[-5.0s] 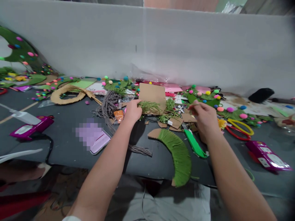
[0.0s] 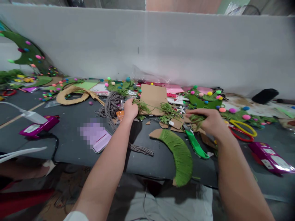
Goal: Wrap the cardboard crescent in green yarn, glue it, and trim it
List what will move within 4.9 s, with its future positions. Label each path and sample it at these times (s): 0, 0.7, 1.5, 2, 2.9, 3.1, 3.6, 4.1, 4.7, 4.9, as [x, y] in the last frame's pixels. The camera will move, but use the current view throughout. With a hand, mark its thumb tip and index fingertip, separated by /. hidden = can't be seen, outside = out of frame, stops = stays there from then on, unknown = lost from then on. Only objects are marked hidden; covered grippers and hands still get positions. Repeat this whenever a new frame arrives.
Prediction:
long strand of green yarn: [198, 120] [208, 108] [226, 108] [259, 108] [206, 99] [226, 88] [196, 112] [149, 172] [172, 151] [180, 152]
tangled clump of green yarn: [142, 107] [143, 108] [144, 108] [144, 106] [152, 105] stops
left hand: [135, 106]/[139, 103] [136, 105]/[140, 103] [138, 106]/[142, 105] [137, 105]/[140, 100] [187, 123]/[188, 125] [157, 95]/[162, 101] [152, 96]/[148, 105] [160, 106]/[157, 110] [166, 118]/[161, 119] [159, 119]/[156, 123]
right hand: [192, 118]/[187, 115] [205, 102]/[200, 104] [224, 96]/[230, 98] [271, 95]/[266, 99] [201, 87]/[196, 90] [215, 80]/[215, 74] [197, 116]/[192, 114] outside/[166, 209] [170, 118]/[169, 122] [191, 116]/[195, 122]

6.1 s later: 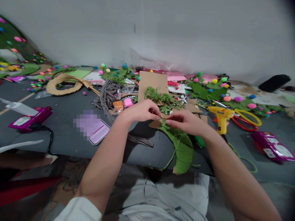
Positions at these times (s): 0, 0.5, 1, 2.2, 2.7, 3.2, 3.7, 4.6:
yarn-wrapped cardboard crescent: [182, 142] [182, 142] [181, 140] [163, 59] [207, 89] [201, 84] [210, 83] [200, 154]
long strand of green yarn: [177, 146] [177, 146] [177, 146] hidden [180, 139] [177, 140] [176, 140] [175, 154]
left hand: [159, 119]/[159, 120] [161, 116]/[160, 116] [157, 125]/[153, 122] [139, 78]/[135, 81] [176, 101]/[172, 101] [178, 110]/[178, 105] [173, 96]/[172, 101] [172, 113]/[168, 115]
right hand: [166, 123]/[165, 124] [162, 117]/[165, 123] [166, 115]/[167, 117] unknown

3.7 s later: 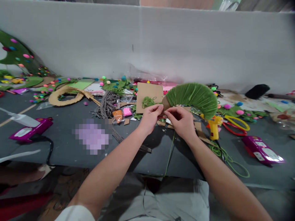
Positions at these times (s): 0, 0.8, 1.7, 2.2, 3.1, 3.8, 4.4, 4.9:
yarn-wrapped cardboard crescent: [196, 96] [192, 158] [170, 168] [172, 123] [186, 122] [184, 103] [207, 104] [178, 147]
long strand of green yarn: [172, 146] [171, 160] [191, 144] [194, 159] [170, 144] [169, 145] [169, 147] [174, 150]
left hand: [167, 106]/[166, 110] [166, 121]/[163, 123] [158, 128]/[154, 129] [152, 106]/[149, 109] [168, 112]/[168, 113] [166, 107]/[163, 107] [162, 104]/[160, 103] [167, 113]/[166, 114]
right hand: [166, 113]/[166, 114] [171, 121]/[172, 124] [201, 111]/[191, 101] [222, 133]/[227, 128] [173, 109]/[172, 110] [167, 115]/[164, 113] [170, 113]/[166, 112] [169, 118]/[165, 118]

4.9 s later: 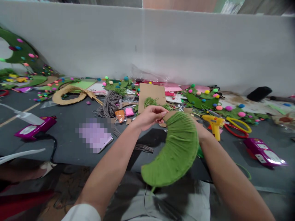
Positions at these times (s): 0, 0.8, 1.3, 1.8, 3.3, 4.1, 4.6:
yarn-wrapped cardboard crescent: [181, 147] [174, 112] [182, 91] [174, 143] [180, 124] [171, 111] [182, 97]
long strand of green yarn: [176, 150] [185, 156] [179, 151] [181, 165] [176, 164] [177, 156] [172, 155]
left hand: [170, 114]/[169, 115] [153, 100]/[153, 98] [146, 92]/[144, 91] [161, 112]/[161, 111] [154, 101]/[153, 100] [153, 99]/[154, 99] [148, 93]/[147, 91]
right hand: [172, 119]/[168, 118] [179, 127]/[166, 121] [171, 119]/[167, 121] [180, 112]/[181, 117] [176, 111]/[174, 113] [170, 124]/[160, 116] [162, 119]/[158, 116]

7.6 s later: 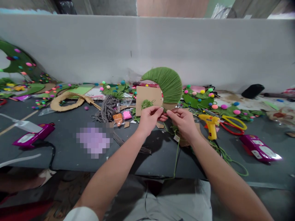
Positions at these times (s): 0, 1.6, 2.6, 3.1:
yarn-wrapped cardboard crescent: [170, 82] [200, 116] [176, 127] [173, 117]
long strand of green yarn: [177, 152] hidden [163, 152] [163, 151]
left hand: [166, 108]/[164, 111] [168, 126]/[165, 129] [158, 124]/[158, 126] [156, 120]/[157, 122]

